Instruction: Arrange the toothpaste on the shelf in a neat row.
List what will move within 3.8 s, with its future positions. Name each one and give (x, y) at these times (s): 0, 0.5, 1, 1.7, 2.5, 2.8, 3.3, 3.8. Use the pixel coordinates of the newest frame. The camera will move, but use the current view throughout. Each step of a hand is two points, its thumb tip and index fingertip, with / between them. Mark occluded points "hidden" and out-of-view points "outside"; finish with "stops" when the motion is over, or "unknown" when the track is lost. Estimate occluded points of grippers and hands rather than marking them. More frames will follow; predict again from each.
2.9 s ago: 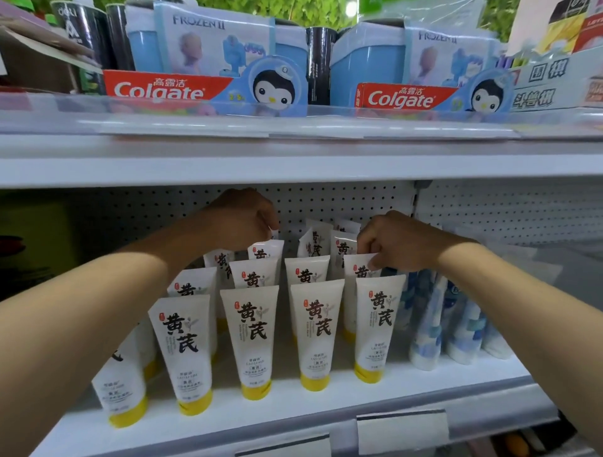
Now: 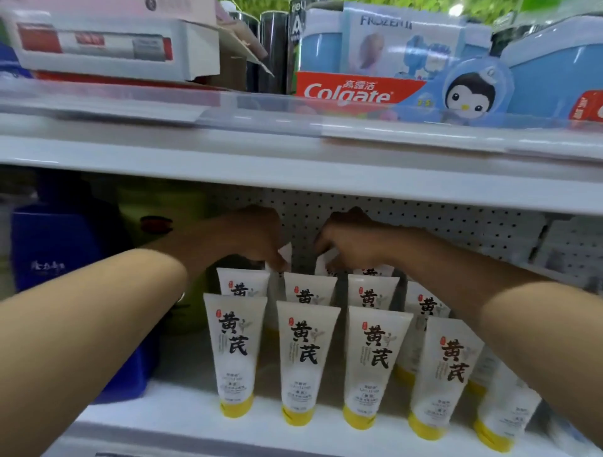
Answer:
white tube with yellow cap: (281, 261) (266, 262) (261, 263) stops
left hand: (285, 265)/(275, 249) (262, 261)/(266, 251) (270, 254)/(267, 246) (270, 242)/(265, 230) (269, 239)/(270, 229) (267, 241)/(268, 226) (289, 235)/(293, 218) (381, 239)/(366, 240)
right hand: (326, 266)/(309, 247) (303, 265)/(313, 263) (301, 248)/(307, 253) (332, 245)/(341, 244) (324, 243)/(317, 232) (323, 244)/(319, 241) (374, 221)/(353, 215) (434, 240)/(424, 230)

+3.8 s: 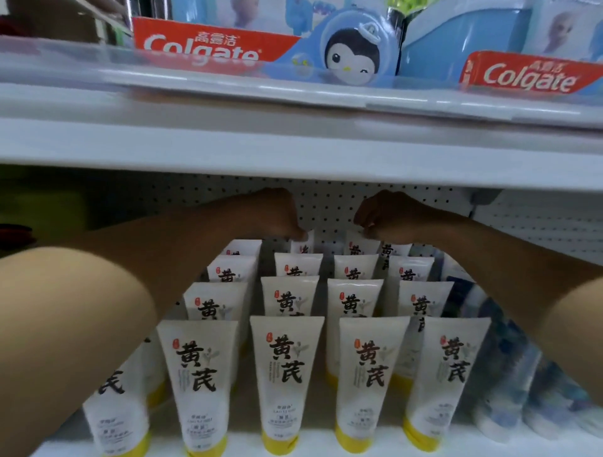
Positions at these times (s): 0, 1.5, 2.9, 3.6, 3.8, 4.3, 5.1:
white tube with yellow cap: (396, 250) (397, 248) (410, 254) stops
white tube with yellow cap: (355, 268) (355, 268) (370, 269) (374, 271) (384, 274) (384, 274) hidden
white tube with yellow cap: (411, 269) (411, 269) (412, 270) (423, 273) (430, 277) stops
left hand: (308, 235)/(293, 236) (308, 229)/(309, 229) (362, 266)/(355, 254) (356, 278)/(354, 267) (365, 262)/(360, 256) (362, 307)/(354, 301) (391, 283)/(385, 271)
right hand: (363, 232)/(355, 222) (380, 229)/(398, 229) (407, 269)/(403, 260) (406, 277)/(396, 269) (417, 252)/(400, 247) (417, 302)/(413, 303) (442, 275)/(418, 267)

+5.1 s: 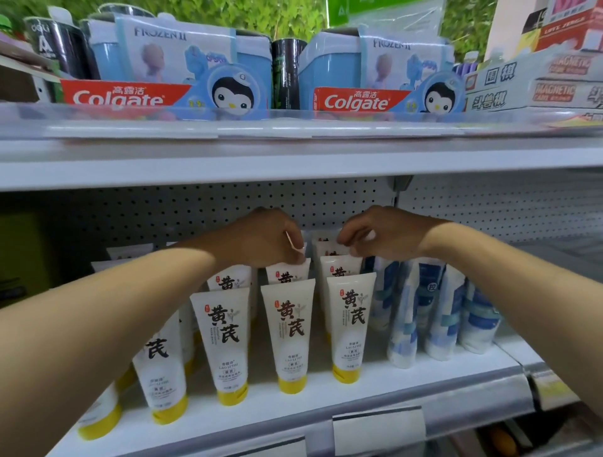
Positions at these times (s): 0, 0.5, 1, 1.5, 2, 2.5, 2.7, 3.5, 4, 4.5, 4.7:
blue and white tube: (481, 316) (481, 316) (481, 316) (481, 316) (489, 299) stops
blue and white tube: hidden (392, 262) (392, 262) (392, 262) (406, 252) (408, 253) (408, 253) (391, 255) (390, 255) (385, 257) (385, 257)
blue and white tube: hidden hidden hidden hidden hidden (552, 250) (552, 250) (552, 250) (552, 250) (499, 245) (486, 246)
left hand: (307, 257)/(306, 250) (413, 262)/(395, 246) (419, 282)/(406, 264) (414, 288)/(417, 278) (427, 244)/(425, 238) (418, 220)/(416, 225) (408, 218)/(404, 221) (386, 261)/(382, 255) (392, 257)/(387, 249) (405, 223)/(405, 222) (403, 222)/(403, 221)
right hand: (345, 247)/(332, 244) (461, 252)/(438, 242) (447, 285)/(440, 275) (442, 283)/(435, 274) (493, 250)/(494, 250) (497, 271)/(475, 254) (493, 252)/(486, 239) (425, 257)/(426, 259) (436, 222)/(421, 226) (467, 248)/(471, 250) (464, 246)/(468, 251)

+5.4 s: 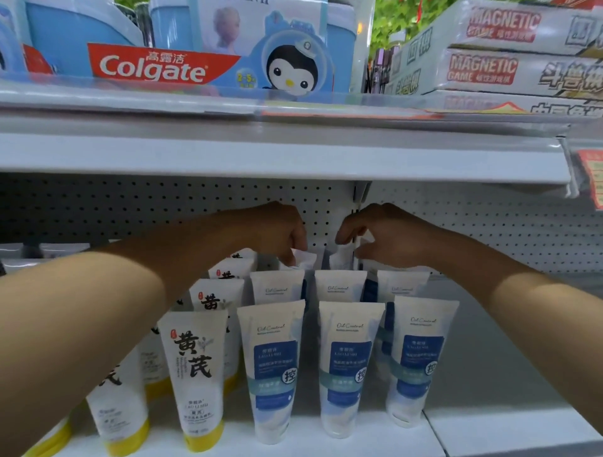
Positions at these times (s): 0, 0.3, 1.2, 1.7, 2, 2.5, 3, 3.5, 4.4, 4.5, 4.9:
blue and white tube: (301, 261) (290, 262) (282, 262) stops
left hand: (297, 261)/(303, 254) (288, 263)/(287, 259) (298, 235)/(303, 227) (300, 239)/(306, 233) (314, 230)/(318, 227) (329, 226)/(322, 231) (331, 243)/(326, 233) (330, 244)/(328, 235) (283, 251)/(277, 243) (283, 251)/(277, 243) (290, 250)/(285, 240)
right hand: (352, 249)/(335, 239) (337, 264)/(338, 258) (368, 260)/(399, 264) (376, 268)/(378, 261) (380, 232)/(389, 233) (372, 250)/(386, 249) (372, 247)/(363, 248) (375, 246)/(363, 247) (357, 229)/(349, 220) (357, 227)/(350, 219) (357, 219)/(338, 222)

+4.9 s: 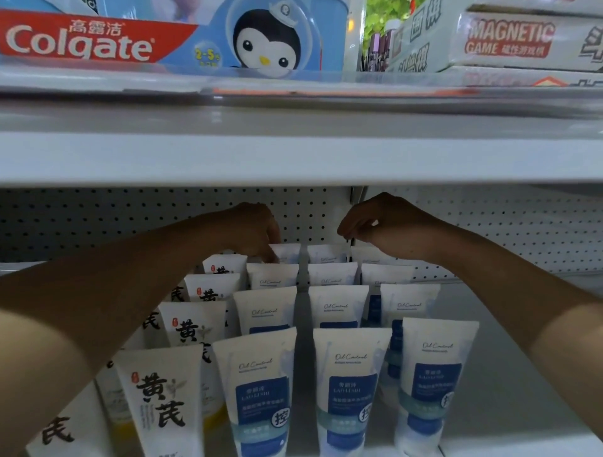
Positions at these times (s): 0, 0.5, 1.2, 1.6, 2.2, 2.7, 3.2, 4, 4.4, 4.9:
blue and white tube: (327, 253) (329, 253) (329, 253) (329, 253) (328, 254) (327, 255) (327, 255) (338, 255) stops
left hand: (282, 259)/(277, 248) (324, 257)/(315, 256) (323, 255)/(319, 247) (345, 266)/(338, 262) (344, 282)/(338, 279) (343, 242)/(340, 247) (326, 236)/(331, 230) (332, 256)/(329, 251) stops
right hand: (355, 224)/(335, 227) (349, 236)/(334, 238) (370, 245)/(363, 249) (383, 284)/(375, 286) (391, 283)/(381, 284) (383, 241)/(372, 233) (381, 251)/(366, 246) (379, 250)/(367, 254) (384, 238)/(368, 230) (395, 237)/(378, 227)

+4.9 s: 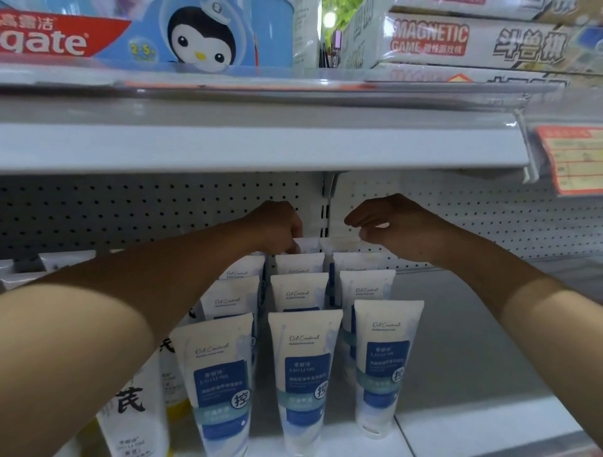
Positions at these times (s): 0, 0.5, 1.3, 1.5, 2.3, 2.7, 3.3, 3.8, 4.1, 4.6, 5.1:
blue and white tube: (358, 261) (358, 261) (345, 262) (343, 262) (350, 262) stops
left hand: (301, 249)/(299, 241) (303, 241)/(303, 230) (298, 274)/(293, 269) (297, 275)/(290, 271) (298, 252)/(295, 246) (295, 254)/(284, 250) (283, 237)/(282, 227) (254, 257)/(256, 254) (252, 256)/(250, 255) (252, 257)/(247, 256) (253, 236)/(250, 237)
right hand: (358, 227)/(342, 218) (358, 232)/(347, 224) (345, 269)/(339, 270) (342, 269)/(335, 269) (343, 235)/(331, 227) (341, 242)/(327, 235) (340, 235)/(324, 232) (338, 225)/(324, 220) (339, 225)/(324, 220) (340, 222)/(324, 217) (317, 241)/(305, 236)

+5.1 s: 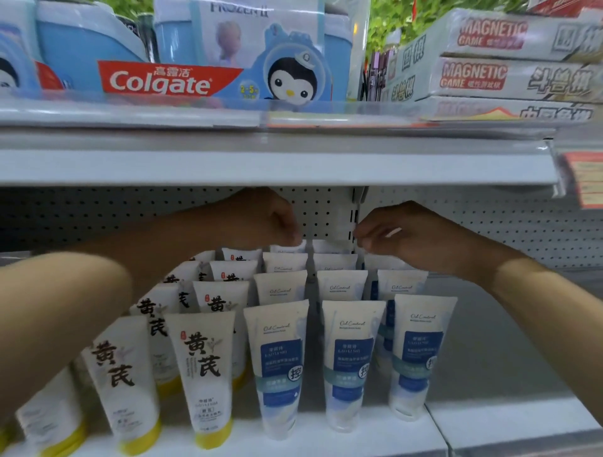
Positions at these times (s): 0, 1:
blue and white tube: (281, 287) (293, 287)
left hand: (303, 236)/(298, 237) (299, 301)/(305, 293)
right hand: (359, 242)/(348, 238) (338, 289)/(337, 291)

